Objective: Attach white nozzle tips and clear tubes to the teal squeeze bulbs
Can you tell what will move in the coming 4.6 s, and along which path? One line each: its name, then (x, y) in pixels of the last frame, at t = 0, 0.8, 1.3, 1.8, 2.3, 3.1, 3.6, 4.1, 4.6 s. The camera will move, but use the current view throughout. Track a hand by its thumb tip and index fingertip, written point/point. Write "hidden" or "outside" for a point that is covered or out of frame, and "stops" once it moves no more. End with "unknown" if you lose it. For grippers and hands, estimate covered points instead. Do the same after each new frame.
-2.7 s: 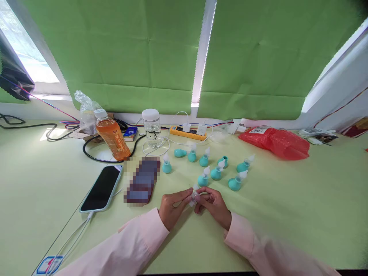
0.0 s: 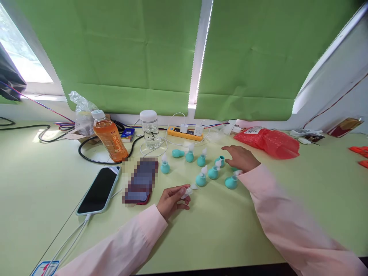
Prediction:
teal squeeze bulb: (220, 162) (194, 208) (192, 202) (199, 198) (203, 199) (203, 199) (219, 187) (214, 190) (208, 196)
clear connector tube: (187, 193) (178, 184) (181, 189) (186, 189) (188, 193) (189, 197) (208, 182) (202, 187) (195, 190)
white nozzle tip: (194, 186) (194, 186) (194, 186) (194, 186) (194, 186) (194, 186) (194, 186) (190, 186) (186, 186)
left hand: (186, 189)/(191, 187) (179, 183)/(182, 181) (180, 183)/(181, 182) (183, 186)/(187, 182) (188, 193)/(188, 191) (191, 200)/(193, 193) (192, 200)/(198, 188) (191, 196)/(196, 194) (184, 188)/(185, 181)
right hand: (227, 158)/(222, 149) (199, 210)/(196, 207) (189, 211)/(187, 195) (193, 203)/(191, 192) (195, 202)/(197, 192) (191, 207)/(194, 196) (214, 183)/(211, 180) (207, 189)/(206, 185) (200, 195)/(202, 191)

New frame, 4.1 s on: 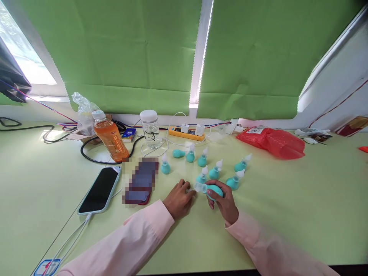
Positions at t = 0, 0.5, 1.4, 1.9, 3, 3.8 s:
teal squeeze bulb: (214, 192) (209, 197) (207, 200) (207, 202) (184, 166) (183, 168)
clear connector tube: (202, 188) (195, 191) (194, 196) (193, 197) (184, 159) (184, 161)
white nozzle tip: (190, 187) (186, 187) (185, 191) (185, 193) (185, 155) (185, 156)
teal squeeze bulb: (201, 179) (201, 179) (201, 179) (201, 179) (202, 182) (197, 204)
white nozzle tip with clear tube: (205, 171) (205, 171) (205, 171) (205, 171) (206, 171) (187, 196)
left hand: (191, 197)/(196, 195) (184, 189)/(185, 182) (186, 193)/(186, 189) (186, 195)/(187, 191) (191, 183)/(196, 178) (193, 197)/(187, 201)
right hand: (207, 190)/(207, 186) (200, 197)/(202, 192) (196, 199)/(198, 197) (196, 199)/(198, 198) (199, 183)/(204, 175) (191, 202)/(191, 194)

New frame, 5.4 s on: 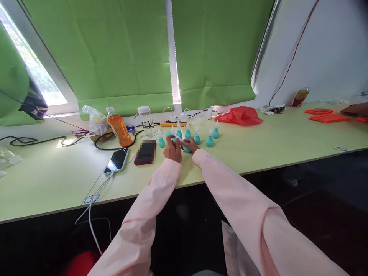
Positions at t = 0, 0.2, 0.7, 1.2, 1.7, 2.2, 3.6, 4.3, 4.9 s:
white nozzle tip with clear tube: (178, 141) (178, 140) (177, 141) (178, 141) (177, 141) (177, 142) (176, 142) (175, 148) (176, 150)
left hand: (183, 147)/(184, 153) (222, 230)/(216, 229) (205, 222)/(206, 216) (203, 217)/(204, 218) (205, 211)/(202, 204) (173, 197)/(167, 190) (155, 164)/(162, 159) (173, 141)/(170, 147) (174, 145)/(170, 154)
right hand: (179, 142)/(177, 142) (177, 144)/(179, 147) (178, 142)/(179, 146) (178, 142)/(178, 145) (177, 145)/(179, 147) (177, 145)/(179, 147) (177, 146)/(179, 148) (175, 151)/(177, 150) (175, 152)/(179, 152)

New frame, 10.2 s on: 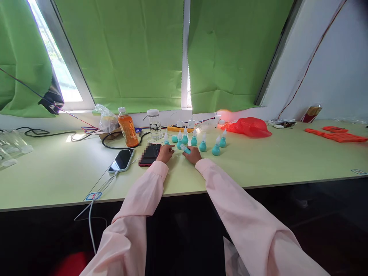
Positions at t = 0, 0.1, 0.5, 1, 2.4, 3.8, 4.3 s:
teal squeeze bulb: (187, 150) (187, 150) (187, 150) (187, 150) (183, 156) (182, 150) (181, 153)
white nozzle tip with clear tube: (182, 147) (182, 147) (182, 147) (182, 147) (177, 155) stops
left hand: (174, 152)/(176, 149) (175, 153)/(175, 150) (175, 155)/(174, 152) (176, 152)/(176, 151) (181, 148)/(176, 157) (179, 157)/(177, 152) (179, 153)/(176, 148)
right hand: (184, 152)/(185, 154) (184, 152)/(185, 154) (184, 152)/(185, 154) (184, 153)/(185, 154) (177, 158)/(179, 159) (182, 151)/(182, 145) (196, 143)/(199, 135)

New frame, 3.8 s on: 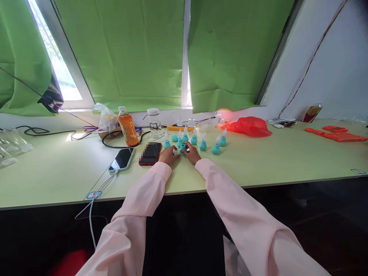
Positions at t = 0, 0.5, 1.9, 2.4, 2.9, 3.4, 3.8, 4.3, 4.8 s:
teal bulb with white nozzle: (203, 145) hidden (187, 147) (186, 148) (185, 151) stops
left hand: (179, 156)/(177, 151) (179, 153)/(176, 148) (171, 141)/(170, 147) (167, 153)/(172, 149) (169, 146)/(173, 143) (180, 148)/(182, 145) (181, 147)/(182, 149) stops
right hand: (182, 151)/(182, 145) (196, 143)/(199, 134) (184, 152)/(181, 149) (185, 152)/(183, 142) (184, 152)/(180, 143) (183, 152)/(182, 148) stops

